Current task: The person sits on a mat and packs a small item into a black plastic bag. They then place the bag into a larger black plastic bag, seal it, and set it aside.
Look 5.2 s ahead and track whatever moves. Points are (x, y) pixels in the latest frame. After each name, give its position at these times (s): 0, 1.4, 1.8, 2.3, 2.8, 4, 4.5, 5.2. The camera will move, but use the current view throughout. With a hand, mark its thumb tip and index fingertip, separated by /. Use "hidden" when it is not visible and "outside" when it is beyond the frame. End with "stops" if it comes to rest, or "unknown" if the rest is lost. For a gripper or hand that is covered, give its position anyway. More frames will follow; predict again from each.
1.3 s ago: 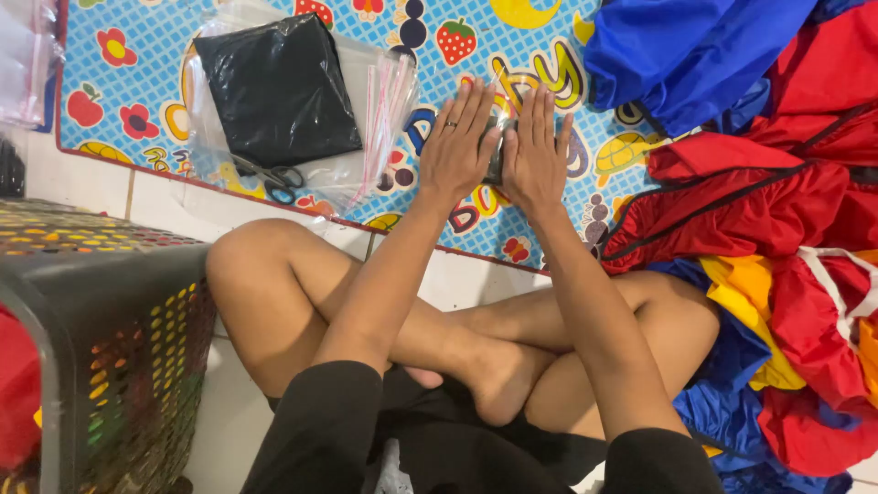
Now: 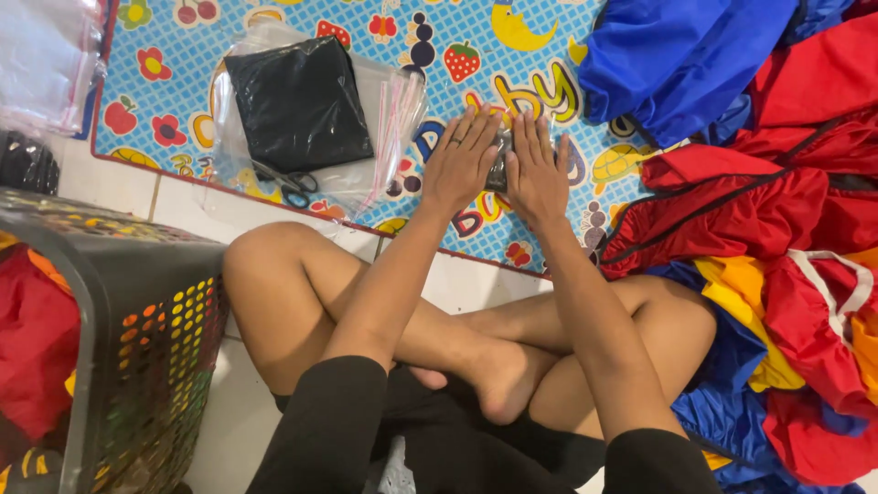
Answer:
dark item wrapped in clear plastic: (498, 159) (496, 164) (500, 160) (496, 153) (501, 136) (502, 125) (493, 173) (503, 171)
left hand: (497, 148)/(501, 113) (472, 145)/(439, 139) (468, 128)/(466, 115) (456, 112)/(457, 121) (458, 111)/(459, 125) (452, 135)/(463, 120) (453, 142)/(457, 146) (504, 159)/(505, 123)
right hand: (507, 154)/(517, 116) (543, 149)/(550, 159) (554, 137)/(550, 133) (555, 138)/(552, 133) (562, 131)/(551, 132) (543, 148)/(541, 138) (543, 156)/(544, 156) (513, 163)/(525, 130)

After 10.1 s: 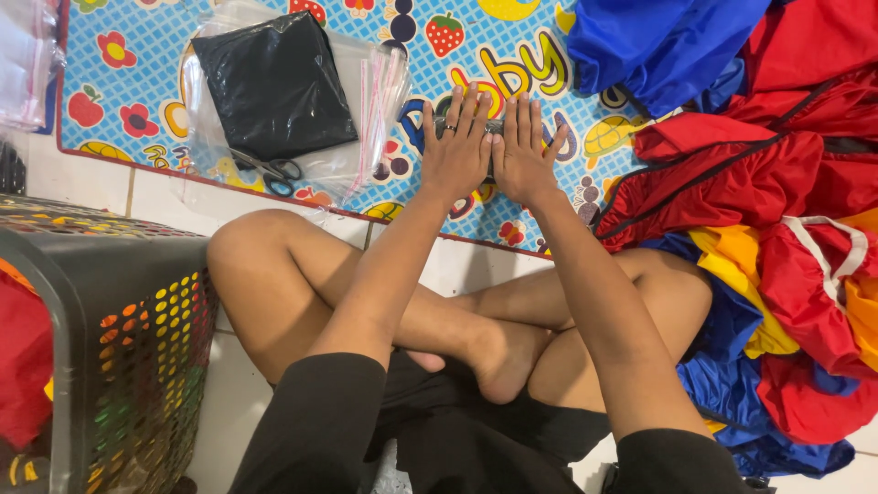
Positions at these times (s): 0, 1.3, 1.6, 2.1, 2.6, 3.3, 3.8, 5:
dark item wrapped in clear plastic: (491, 140) (486, 149) (489, 149) (484, 148) (492, 149) (484, 124) (486, 128) (509, 143)
left hand: (489, 135)/(487, 93) (423, 105)/(423, 123) (442, 103)/(434, 117) (425, 109)/(419, 111) (454, 108)/(458, 84) (483, 101)/(471, 57) (449, 78)/(438, 47) (488, 120)/(473, 128)
right hand: (498, 134)/(511, 99) (569, 121)/(563, 138) (545, 118)/(553, 132) (554, 123)/(556, 135) (550, 117)/(544, 140) (492, 112)/(500, 76) (493, 112)/(503, 77) (505, 157)/(503, 172)

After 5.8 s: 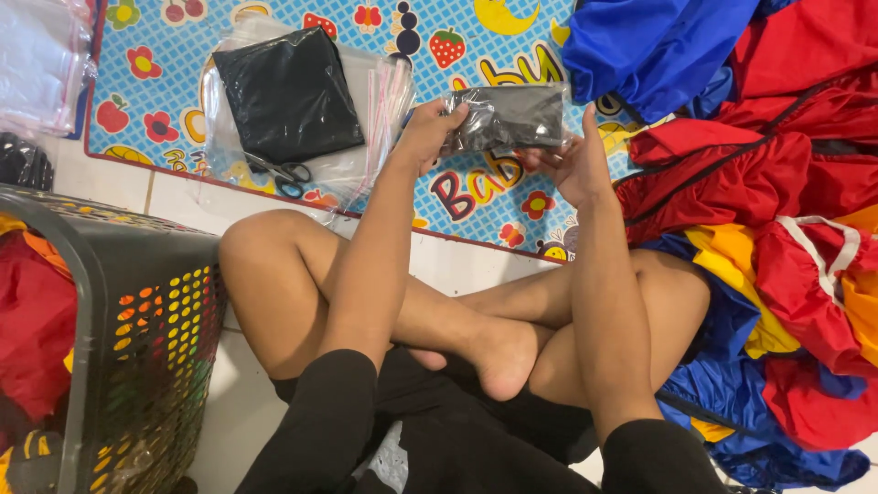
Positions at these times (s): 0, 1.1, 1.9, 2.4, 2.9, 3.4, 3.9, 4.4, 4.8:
left hand: (467, 106)/(468, 107) (503, 116)/(489, 80) (490, 116)/(489, 77) (491, 112)/(487, 74) (495, 112)/(489, 75) (495, 113)/(491, 76) (496, 114)/(492, 76) (494, 113)/(491, 75) (487, 108)/(486, 73)
right hand: (589, 106)/(549, 137) (550, 119)/(538, 145) (513, 116)/(530, 81) (509, 112)/(525, 75) stops

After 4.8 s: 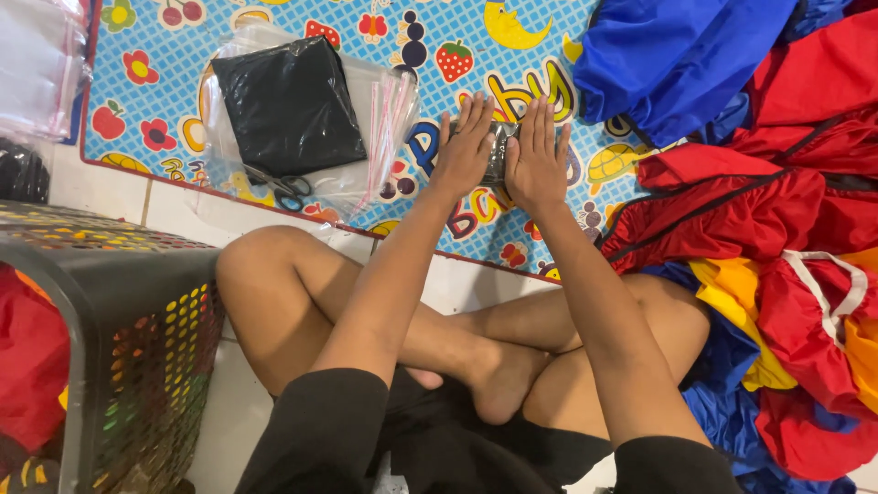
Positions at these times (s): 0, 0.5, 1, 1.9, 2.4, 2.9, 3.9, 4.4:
left hand: (491, 131)/(492, 95) (505, 138)/(494, 97) (512, 142)/(495, 96) (498, 141)/(499, 105) (492, 138)/(494, 101) (477, 113)/(491, 95) (340, 120)/(328, 122) (296, 110)/(299, 117)
right hand: (510, 139)/(530, 103) (518, 137)/(535, 99) (518, 139)/(534, 100) (497, 143)/(502, 104) (494, 140)/(500, 103) (525, 122)/(512, 94) (574, 136)/(540, 142) (353, 142)/(353, 139)

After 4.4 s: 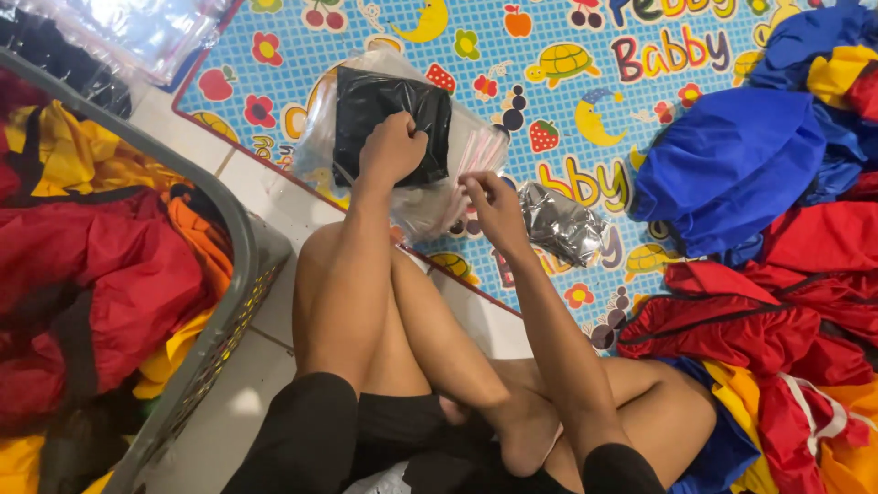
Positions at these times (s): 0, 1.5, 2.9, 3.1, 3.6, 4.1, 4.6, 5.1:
black plastic bag: (391, 126) (531, 155) (501, 239) (510, 245) (493, 240) (483, 247) (454, 244) (442, 245)
left hand: (416, 135)/(414, 141) (443, 114)/(454, 137) (456, 172)/(452, 142) (519, 212)/(518, 213) (510, 276)/(511, 234) (513, 271)/(513, 242) (468, 273)/(474, 248) (570, 261)/(561, 272)
right hand: (467, 179)/(462, 176) (574, 183)/(563, 189) (554, 269)/(575, 267) (565, 283)/(565, 279) (541, 313)/(539, 315) (559, 286)/(549, 273) (533, 296)/(532, 269) (588, 199)/(583, 202)

